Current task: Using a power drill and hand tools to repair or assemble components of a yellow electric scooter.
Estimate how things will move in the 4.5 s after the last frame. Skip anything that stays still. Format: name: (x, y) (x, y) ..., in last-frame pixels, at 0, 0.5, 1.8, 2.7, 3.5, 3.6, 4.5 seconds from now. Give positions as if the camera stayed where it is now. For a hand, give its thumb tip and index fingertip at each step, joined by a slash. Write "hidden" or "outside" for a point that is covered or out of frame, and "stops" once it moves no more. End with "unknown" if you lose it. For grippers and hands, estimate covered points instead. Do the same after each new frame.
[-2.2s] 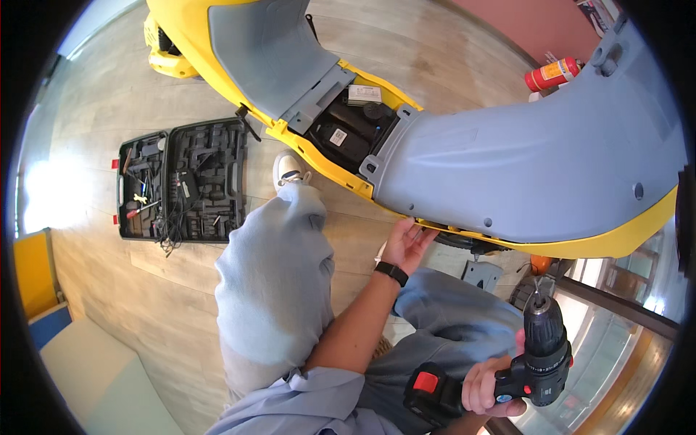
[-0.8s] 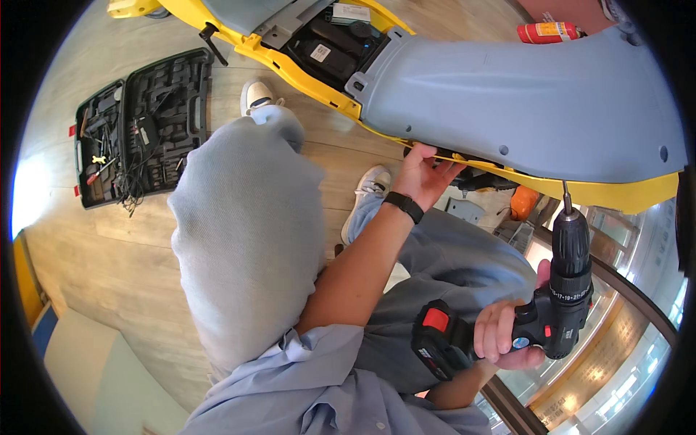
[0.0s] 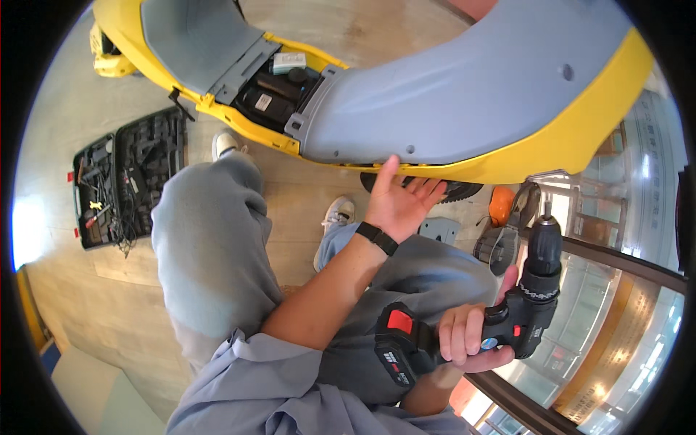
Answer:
black cordless power drill: (522, 312) (477, 310) (528, 273) (490, 292) (520, 296) (517, 296) (513, 285)
left hand: (391, 157)/(419, 161) (392, 181)/(394, 194) (410, 165)/(376, 177) (409, 194)/(393, 165) (421, 168)/(397, 172) (419, 178)/(398, 168) (416, 153)/(389, 174)
right hand: (516, 353)/(513, 264) (431, 341)/(442, 309) (495, 289)/(488, 284) (459, 315)/(447, 304) (502, 318)/(515, 250) (498, 317)/(508, 252) (491, 311)/(471, 300)

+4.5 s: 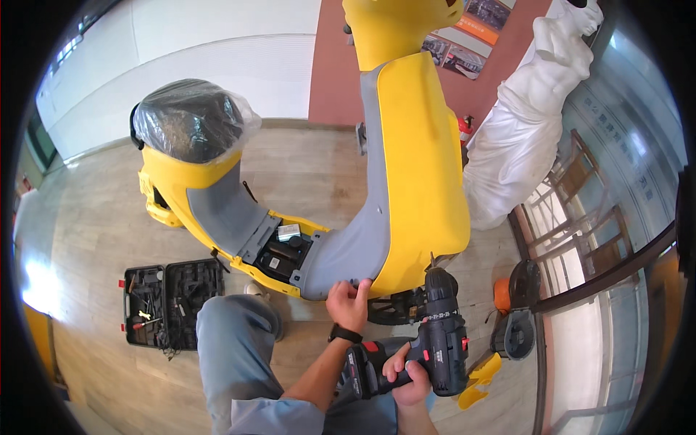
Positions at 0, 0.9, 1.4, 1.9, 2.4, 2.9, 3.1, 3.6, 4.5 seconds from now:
black cordless power drill: (433, 344) (451, 347) (457, 349) (455, 346) (472, 350) (474, 352) (457, 350) (461, 349) (471, 344)
left hand: (367, 280)/(353, 298) (377, 294)/(369, 285) (371, 269)/(359, 287) (371, 266)/(360, 287) (390, 291)/(376, 274) (374, 251)/(364, 277) (377, 251)/(367, 274) (386, 269)/(374, 254) (383, 231)/(376, 260)
right hand: (412, 363)/(402, 362) (430, 365)/(434, 331) (439, 366)/(448, 322) (436, 363)/(444, 318) (454, 368)/(463, 323) (461, 370)/(463, 325) (448, 372)/(444, 325) (448, 371)/(447, 324) (470, 361)/(459, 318)

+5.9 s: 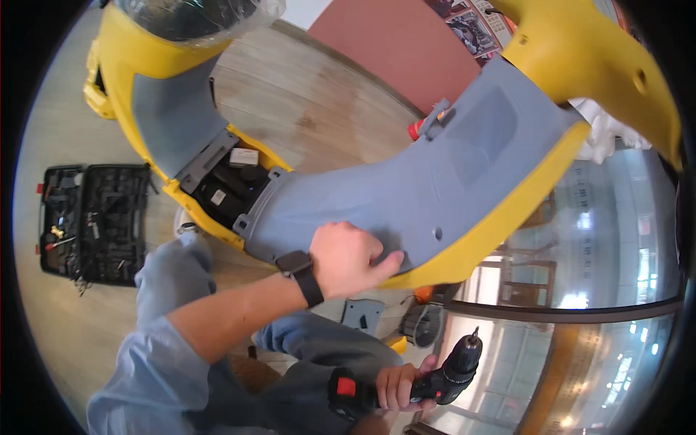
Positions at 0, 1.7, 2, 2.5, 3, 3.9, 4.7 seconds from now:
black cordless power drill: (440, 381) (435, 347) (423, 345) (417, 353) (315, 378) (93, 263) (115, 263)
left hand: (396, 258)/(361, 268) (522, 159)/(557, 131) (525, 121)/(549, 108) (519, 147)/(539, 102) outside/(286, 380) (93, 267)/(104, 259) (102, 271)/(111, 268)
right hand: (432, 403)/(437, 353) (429, 382)/(427, 344) (414, 373)/(417, 333) (409, 383)/(416, 337) (304, 367)/(380, 339) (289, 318)/(284, 293) (405, 290)/(391, 278)

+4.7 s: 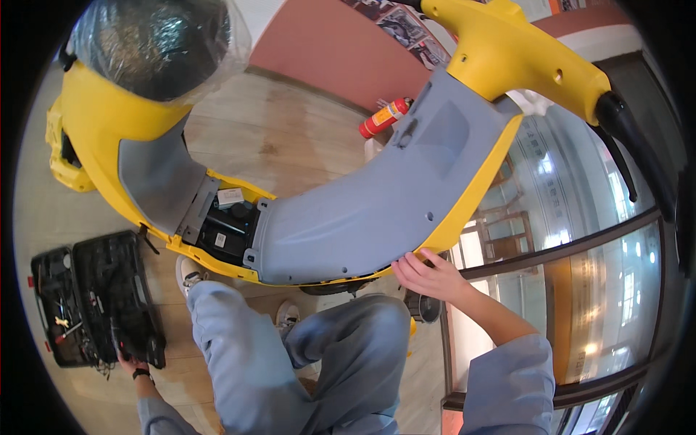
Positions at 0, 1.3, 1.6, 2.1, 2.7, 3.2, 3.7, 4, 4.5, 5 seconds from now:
black cordless power drill: (126, 337) (153, 354) stops
yellow scooter front fairing panel: (478, 190) (459, 177) (447, 181) (404, 168) (411, 170) (409, 169) (406, 167) (406, 165) (396, 161) (395, 160)
left hand: (117, 350)/(124, 343) (379, 262)/(384, 214) (374, 261)/(384, 210) (356, 263)/(353, 215) (379, 300)/(367, 266) (384, 286)/(370, 264) (382, 285)/(371, 264) (376, 278)/(367, 261) (376, 282)/(367, 260) (371, 283)/(364, 256)
right hand: (410, 270)/(397, 263) (409, 254)/(409, 254) (448, 247)/(454, 244) (410, 261)/(425, 236) (409, 262)/(433, 235) (405, 263)/(425, 236) (405, 261)/(413, 241) (415, 261)/(406, 240) (385, 259)/(393, 247) (377, 264)/(374, 256)

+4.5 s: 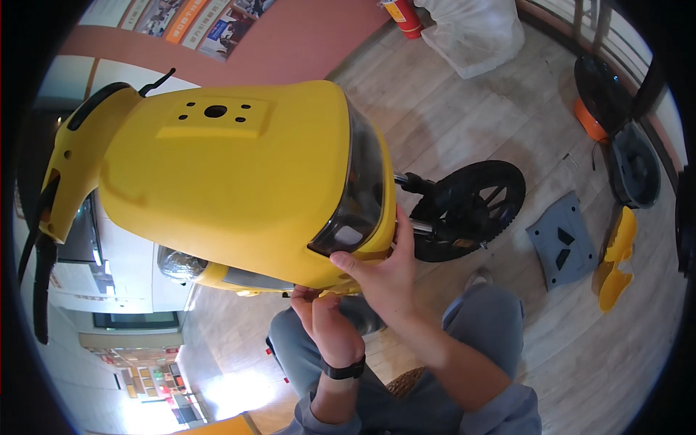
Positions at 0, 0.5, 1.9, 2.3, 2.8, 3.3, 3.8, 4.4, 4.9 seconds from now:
yellow scooter front fairing panel: (245, 183) (249, 177) (243, 175) (257, 175) (264, 173) (298, 156) (366, 132) (400, 46) (406, 65)
left hand: (323, 297)/(309, 277) (317, 301)/(300, 277) (309, 292)/(297, 277) (329, 298)/(311, 280) (360, 303)/(334, 280) (376, 303)/(346, 281) (399, 297)/(365, 280) (399, 277)/(404, 275) (386, 275)/(392, 268)
right hand: (339, 257)/(389, 208) (335, 269)/(367, 241) (373, 232)/(370, 242) (371, 258)/(380, 257) (376, 253)/(386, 251) (398, 254)/(403, 254) (408, 255)/(406, 250) (413, 250)/(403, 256) (423, 243)/(413, 247)

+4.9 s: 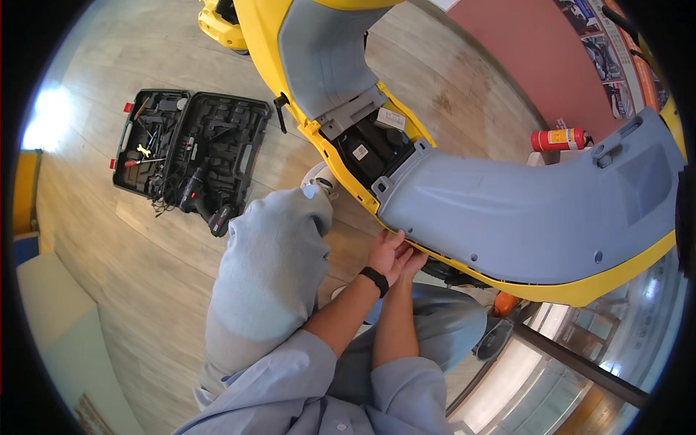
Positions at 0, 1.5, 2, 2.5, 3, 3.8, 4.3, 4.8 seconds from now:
yellow scooter front fairing panel: (593, 287) (605, 276) (606, 276) (599, 274) (594, 225) (563, 173) (566, 178) (563, 186)
left hand: (400, 231)/(400, 226) (407, 228)/(410, 234) (407, 229)/(410, 238) (411, 236)/(409, 245) (449, 262)/(439, 253) (433, 226)/(414, 233) (436, 226)/(422, 235) (444, 232)/(424, 250)
right hand: (428, 238)/(418, 228) (451, 249)/(440, 232) (459, 262)/(452, 248) (464, 267)/(456, 246) (483, 277)/(478, 260) (477, 262)/(487, 261) (483, 264)/(496, 258) (495, 276)/(496, 259)

